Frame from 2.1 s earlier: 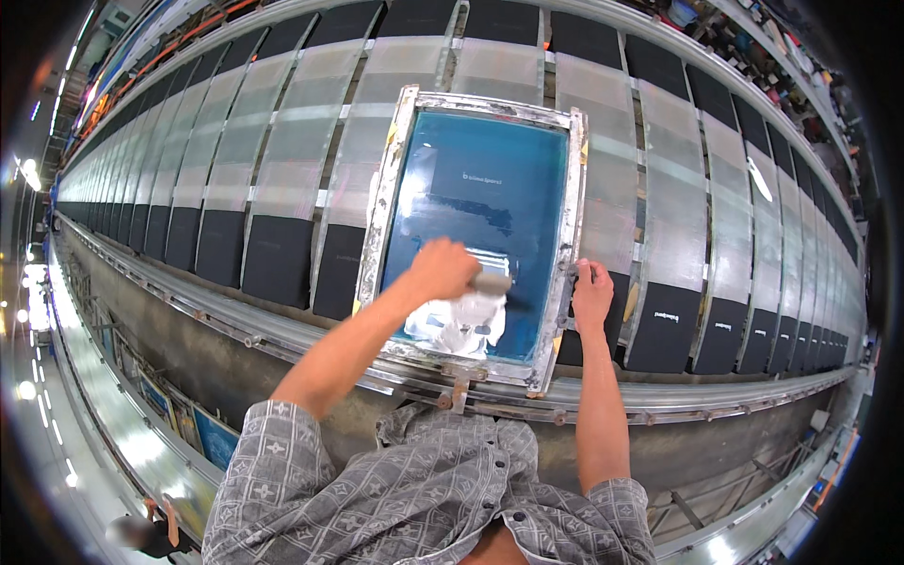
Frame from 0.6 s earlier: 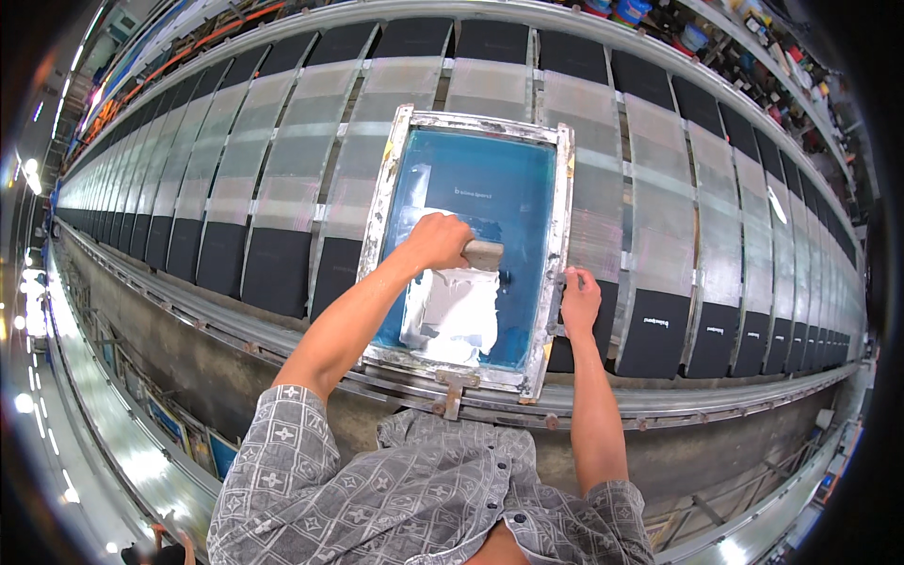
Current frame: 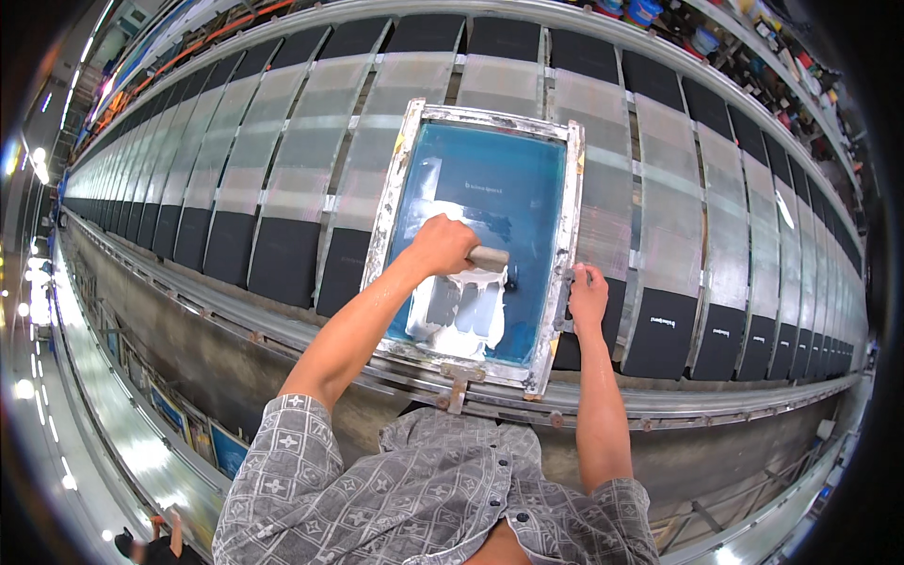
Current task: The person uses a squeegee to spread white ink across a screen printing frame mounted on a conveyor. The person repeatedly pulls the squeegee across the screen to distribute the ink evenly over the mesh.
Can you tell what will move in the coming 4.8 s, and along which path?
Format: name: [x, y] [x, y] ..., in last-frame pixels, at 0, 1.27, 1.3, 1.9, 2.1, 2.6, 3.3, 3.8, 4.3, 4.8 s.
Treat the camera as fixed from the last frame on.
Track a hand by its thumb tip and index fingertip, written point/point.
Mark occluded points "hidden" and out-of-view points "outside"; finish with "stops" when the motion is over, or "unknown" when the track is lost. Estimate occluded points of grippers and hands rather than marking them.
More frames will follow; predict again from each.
blue mesh screen printing frame: [477, 240] [382, 227] [384, 228] [386, 225] [370, 217] [305, 201] [339, 189] [319, 202] [310, 213] [323, 215]
small squeegee: [477, 257] [379, 240] [381, 246] [375, 260] [342, 312] [277, 282] [252, 277] [259, 287] [304, 224] [294, 283]
left hand: [470, 267]/[468, 257] [371, 251]/[371, 240] [371, 254]/[370, 242] [362, 262]/[374, 254] [330, 319]/[341, 302] [269, 291]/[274, 276] [253, 286]/[258, 270] [246, 291]/[259, 274] [295, 232]/[296, 221] [287, 285]/[287, 280]
right hand: [578, 266]/[575, 273] [478, 248]/[482, 257] [478, 248]/[482, 257] [483, 246]/[486, 251] [468, 230]/[473, 235] [369, 226]/[375, 229] [342, 231]/[348, 233] [349, 235]/[358, 233] [385, 231]/[390, 233] [397, 234]/[406, 237]

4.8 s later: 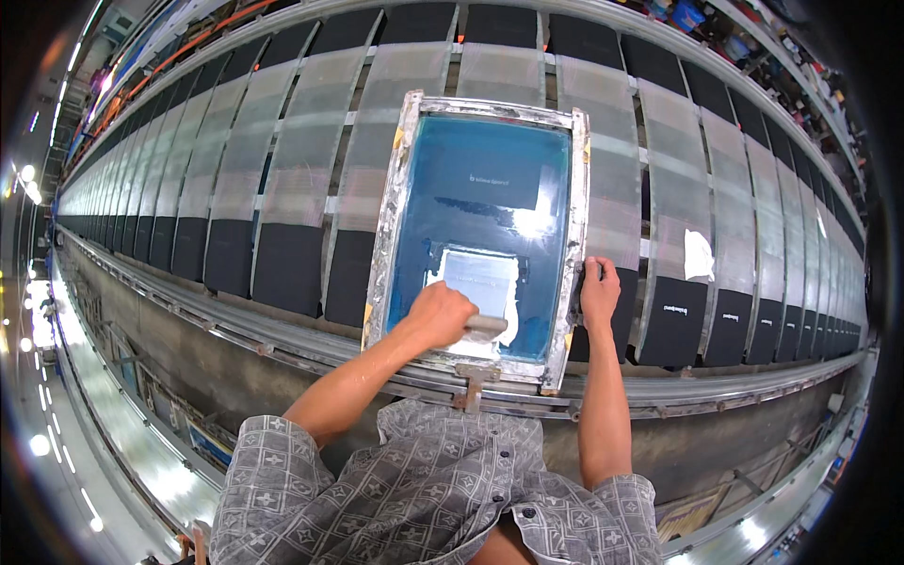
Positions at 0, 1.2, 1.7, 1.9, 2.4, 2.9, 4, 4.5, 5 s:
blue mesh screen printing frame: [482, 233] [396, 223] [392, 226] [394, 224] [376, 218] [326, 217] [324, 218] [260, 211] [269, 214]
small squeegee: [475, 323] [382, 280] [379, 300] [379, 287] [354, 320] [302, 297] [312, 244] [245, 281] [254, 223]
left hand: [463, 326]/[463, 320] [376, 289]/[375, 275] [370, 303]/[369, 295] [369, 293]/[370, 285] [341, 322]/[349, 308] [295, 305]/[297, 294] [304, 253]/[309, 241] [237, 288]/[241, 278] [248, 231]/[249, 222]
right hand: [592, 259]/[592, 260] [500, 243]/[501, 246] [494, 248]/[491, 253] [494, 245]/[493, 251] [482, 230]/[483, 236] [409, 230]/[413, 234] [404, 231]/[407, 237] [322, 218]/[326, 222] [326, 225]/[333, 230]

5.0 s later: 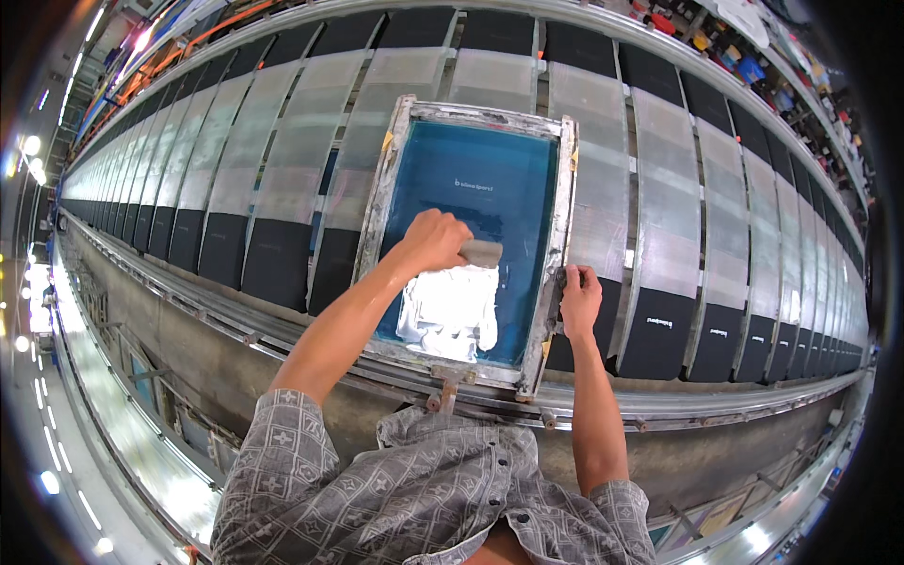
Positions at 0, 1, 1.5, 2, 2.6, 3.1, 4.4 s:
blue mesh screen printing frame: [468, 237] [456, 229] [383, 224] [379, 226] [379, 224] [305, 209] [309, 214]
small squeegee: [470, 251] [437, 340] [358, 311] [373, 248] [366, 258] [284, 291] [287, 269]
left hand: [461, 261]/[457, 248] [418, 341]/[433, 325] [349, 319]/[351, 309] [361, 257]/[363, 245] [353, 260]/[362, 256] [273, 299]/[281, 287] [275, 277]/[286, 265]
right hand: [572, 266]/[569, 271] [570, 250]/[565, 256] [481, 248]/[481, 253] [477, 252]/[477, 257] [477, 242]/[477, 246] [385, 228]/[388, 233] [384, 223]/[390, 229]

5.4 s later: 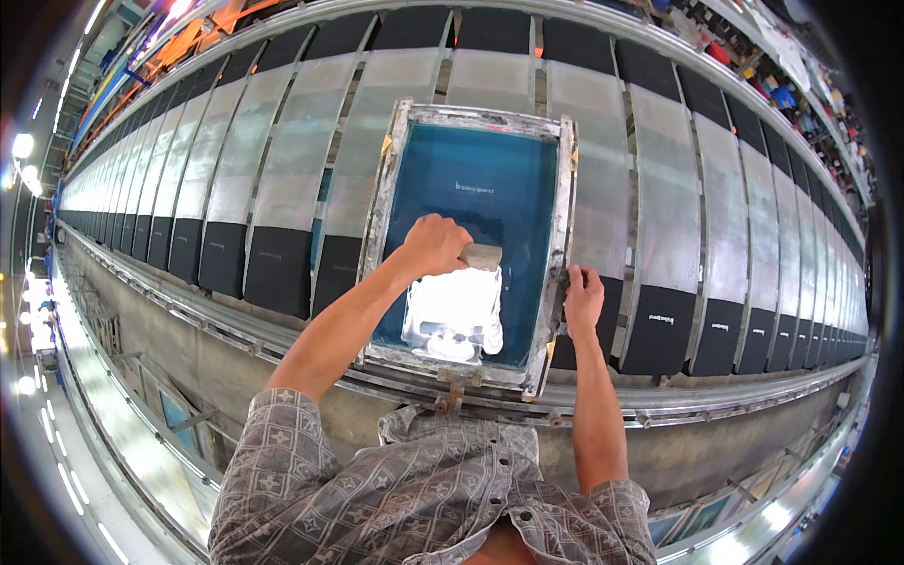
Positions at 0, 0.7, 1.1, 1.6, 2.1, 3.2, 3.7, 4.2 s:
blue mesh screen printing frame: [469, 240] [467, 242] [392, 224] [386, 228] [383, 229] [321, 220] [311, 222] [305, 220]
small squeegee: [470, 254] [464, 287] [375, 313] [375, 247] [366, 306] [288, 285] [294, 281] [290, 260]
left hand: [463, 265]/[457, 252] [450, 295]/[459, 284] [360, 320]/[369, 310] [366, 257]/[365, 245] [360, 315]/[355, 305] [284, 294]/[283, 283] [288, 288]/[285, 280] [280, 267]/[291, 256]
right hand: [574, 266]/[572, 271] [574, 262]/[571, 265] [499, 247]/[498, 249] [486, 248]/[486, 254] [485, 249]/[481, 255] [402, 236]/[406, 242] [390, 240]/[391, 247] [385, 231]/[386, 238]

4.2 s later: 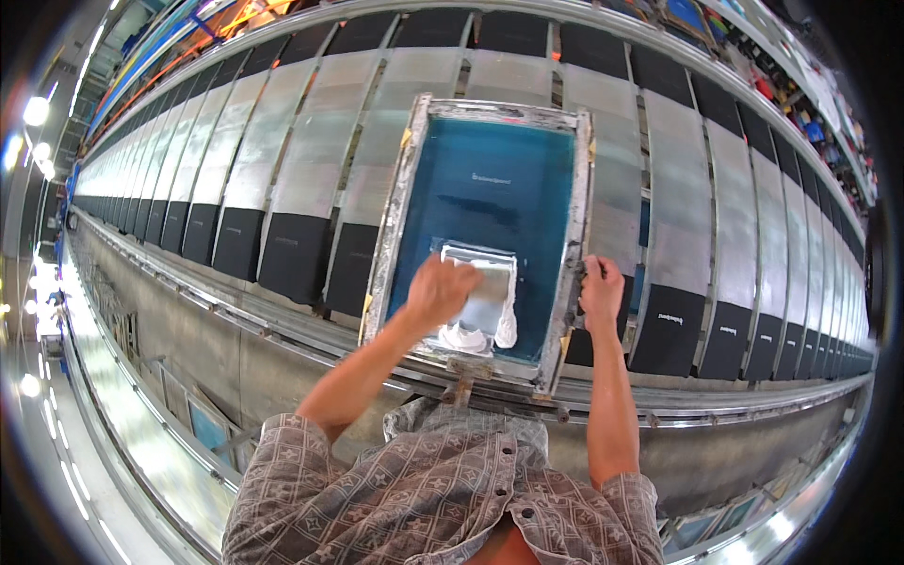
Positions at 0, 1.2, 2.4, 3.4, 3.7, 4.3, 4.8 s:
blue mesh screen printing frame: [483, 234] [398, 221] [400, 220] [375, 215] [321, 202] [329, 210] [328, 209]
small squeegee: [477, 281] [384, 296] [393, 235] [349, 302] [298, 278] [316, 221] [311, 219]
left hand: [462, 289]/[478, 277] [382, 294]/[380, 297] [382, 244]/[383, 232] [331, 308]/[340, 294] [290, 285]/[292, 276] [308, 231]/[304, 222] [303, 229]/[304, 223]
right hand: [591, 259]/[585, 264] [496, 241]/[500, 246] [498, 245]/[501, 251] [472, 232]/[471, 241] [402, 221]/[403, 229] stops

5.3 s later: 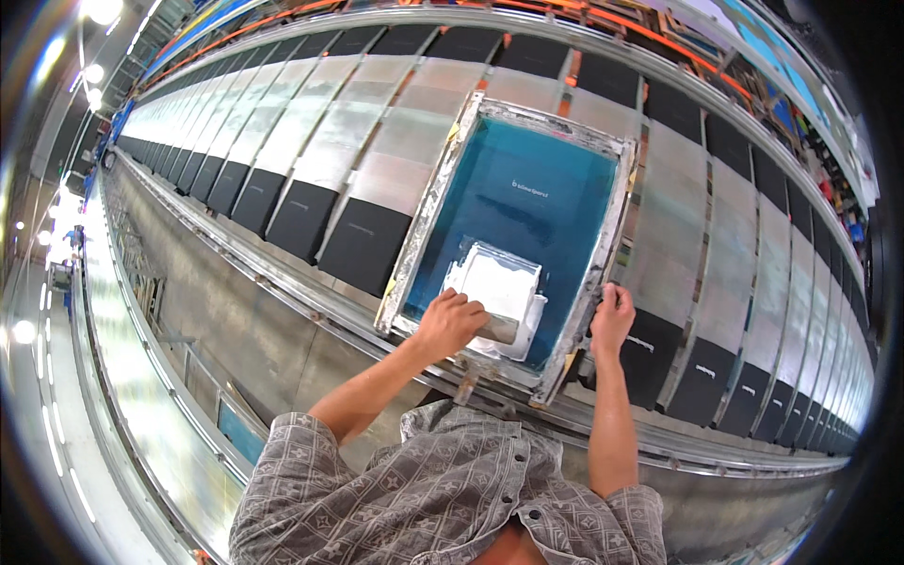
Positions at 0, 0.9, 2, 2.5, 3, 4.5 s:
blue mesh screen printing frame: [513, 239] [476, 234] [390, 194] [398, 203] [402, 209] [342, 188]
small squeegee: [487, 325] [474, 253] [354, 263] [376, 231] [369, 273] [330, 194]
left hand: [471, 329]/[487, 317] [460, 262]/[462, 249] [348, 267]/[352, 260] [368, 240]/[365, 229] [362, 270]/[359, 262] [322, 200]/[323, 191]
right hand: [612, 283]/[605, 289] [568, 276]/[562, 280] [471, 232]/[475, 236] [479, 238]/[483, 243] [482, 242]/[481, 249] [402, 212]/[407, 221]

